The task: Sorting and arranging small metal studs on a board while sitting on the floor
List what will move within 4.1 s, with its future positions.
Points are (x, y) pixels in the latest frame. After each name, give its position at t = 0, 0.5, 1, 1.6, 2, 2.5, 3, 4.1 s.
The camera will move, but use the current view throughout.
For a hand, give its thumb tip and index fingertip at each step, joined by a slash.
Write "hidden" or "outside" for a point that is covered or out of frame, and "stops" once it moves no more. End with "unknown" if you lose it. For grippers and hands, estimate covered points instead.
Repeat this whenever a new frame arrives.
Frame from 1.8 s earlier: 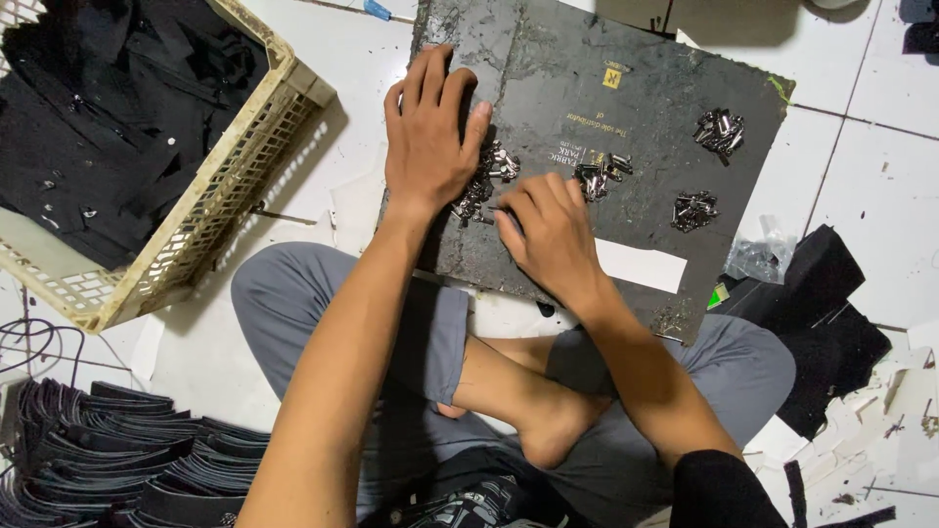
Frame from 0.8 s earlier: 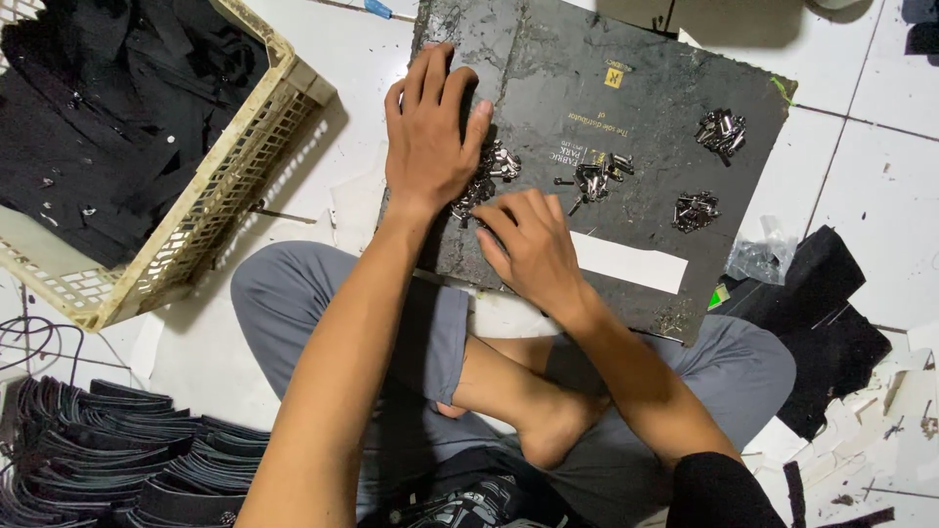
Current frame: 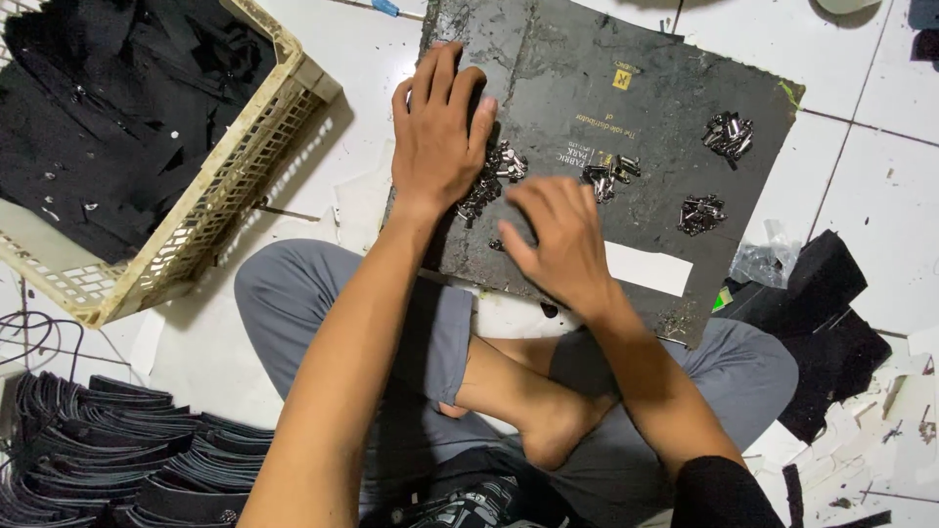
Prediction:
right hand: (503, 220)/(509, 191) (519, 183)/(521, 151) (534, 152)/(531, 138) (534, 147)/(530, 131) (580, 92)/(575, 85) (519, 171)/(519, 146) (528, 167)/(536, 156) (554, 162)/(544, 132)

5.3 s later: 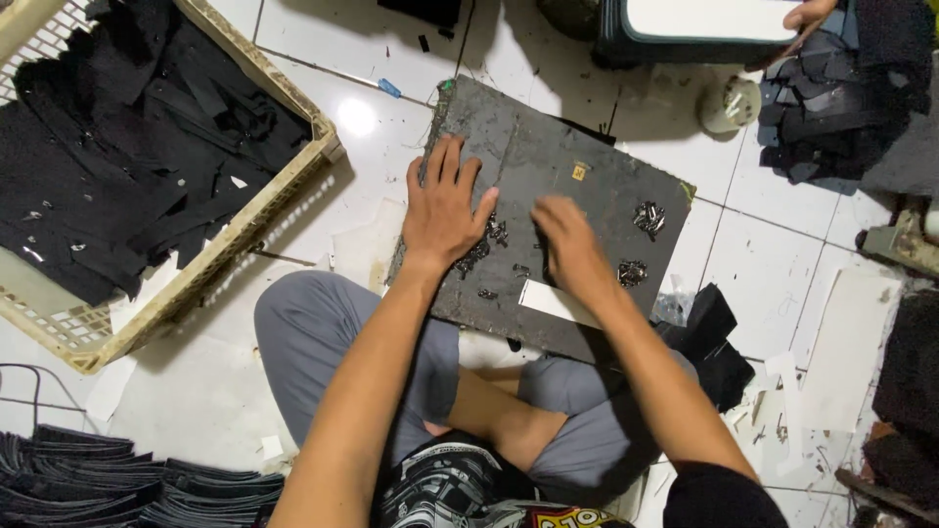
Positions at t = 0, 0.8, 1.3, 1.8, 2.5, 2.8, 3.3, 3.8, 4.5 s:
bunch of small silver metal studs: hidden (516, 267) (543, 264) (557, 227) (559, 236) (567, 238) (573, 227) (574, 213) (587, 193)
right hand: (553, 230)/(529, 210) (470, 293)/(496, 259) (520, 282)/(554, 250) (551, 232)/(562, 209) (554, 218)/(559, 221) (544, 269)/(590, 245) (539, 257)/(581, 231) (536, 239)/(561, 221) (563, 197)/(568, 182)

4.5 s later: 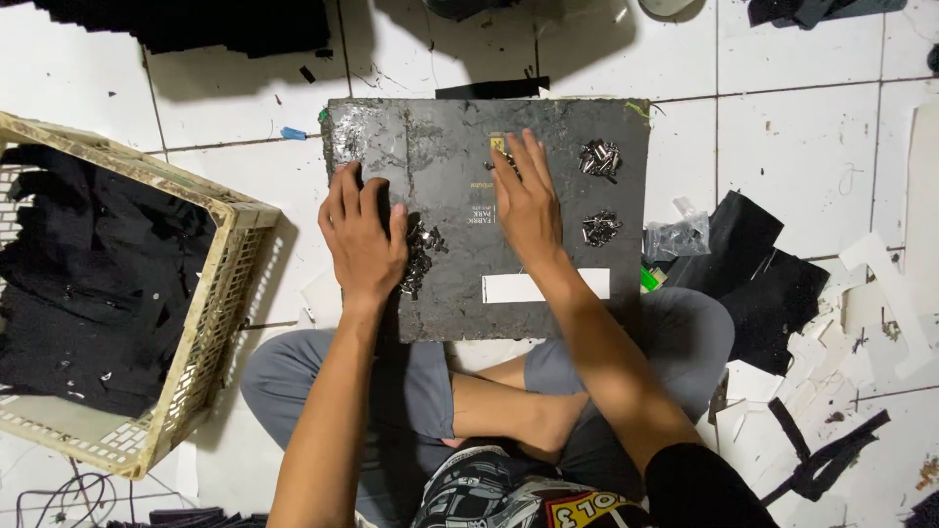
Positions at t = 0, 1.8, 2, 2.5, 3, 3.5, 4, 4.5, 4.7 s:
bunch of small silver metal studs: (506, 161) (494, 187) stops
left hand: (406, 203)/(385, 185) outside outside (350, 255)/(328, 226) (348, 257)/(330, 228) (351, 259)/(331, 229) (344, 256)/(315, 235) (326, 238)/(335, 243) (330, 239)/(333, 246)
right hand: (495, 168)/(493, 151) (526, 349)/(516, 345) (511, 346)/(503, 337) (417, 263)/(400, 228) (433, 273)/(427, 268) (428, 262)/(420, 253) (471, 315)/(459, 310) stops

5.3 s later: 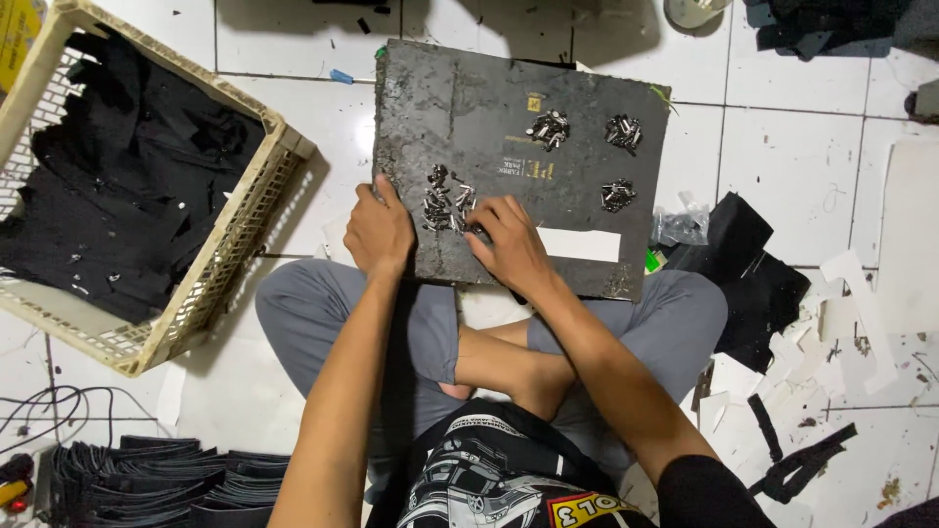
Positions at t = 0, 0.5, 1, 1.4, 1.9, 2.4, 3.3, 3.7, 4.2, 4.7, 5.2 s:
small cluster of dark metal studs: hidden (488, 231) (487, 235) (486, 231) (505, 212) (517, 200) stops
right hand: (468, 237)/(470, 222) (496, 244)/(499, 223) (493, 247)/(487, 232) (488, 240)/(491, 228) (502, 217)/(514, 202) (516, 207)/(523, 195) (500, 225)/(501, 221) (501, 222)/(502, 219) (504, 220)/(519, 198) (473, 236)/(474, 220) (488, 256)/(486, 246)

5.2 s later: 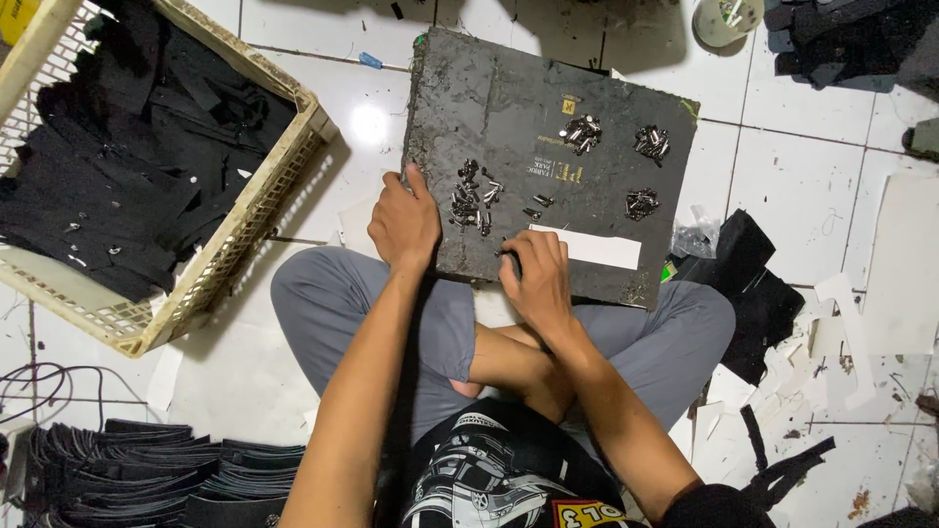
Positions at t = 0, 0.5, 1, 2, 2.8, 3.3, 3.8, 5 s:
right hand: (505, 254)/(504, 244) (503, 249)/(507, 240) (496, 237)/(495, 224) (488, 235)/(489, 230) (553, 226)/(548, 219) (536, 218)/(542, 209) (551, 208)/(545, 204) (520, 241)/(534, 217)

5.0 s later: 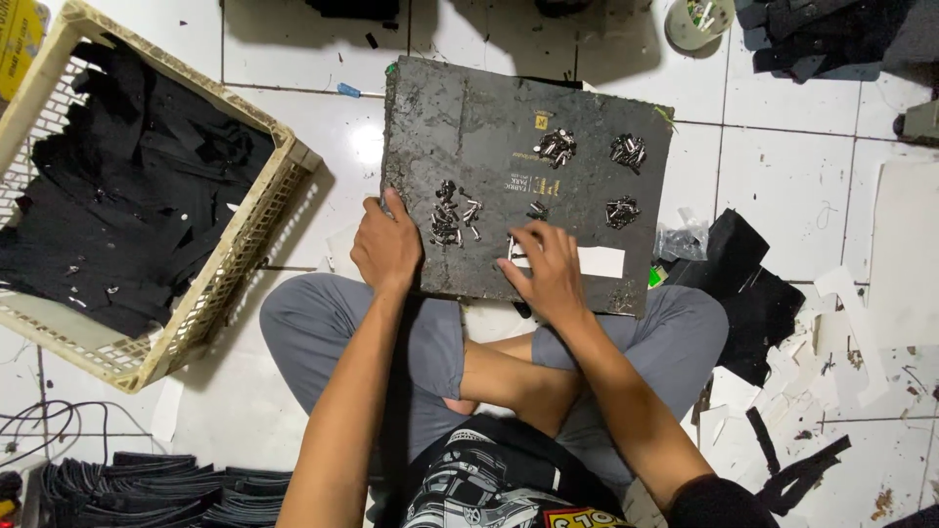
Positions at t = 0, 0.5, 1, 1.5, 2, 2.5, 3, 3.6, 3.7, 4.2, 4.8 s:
right hand: (503, 253)/(514, 229) (507, 245)/(511, 226) (533, 223)/(529, 217) (530, 227)/(554, 192) (498, 232)/(498, 222) (481, 233)/(479, 221) (509, 240)/(508, 227) (469, 227)/(472, 209) (464, 228)/(468, 210) (490, 211)/(490, 200) (470, 196)/(468, 189)

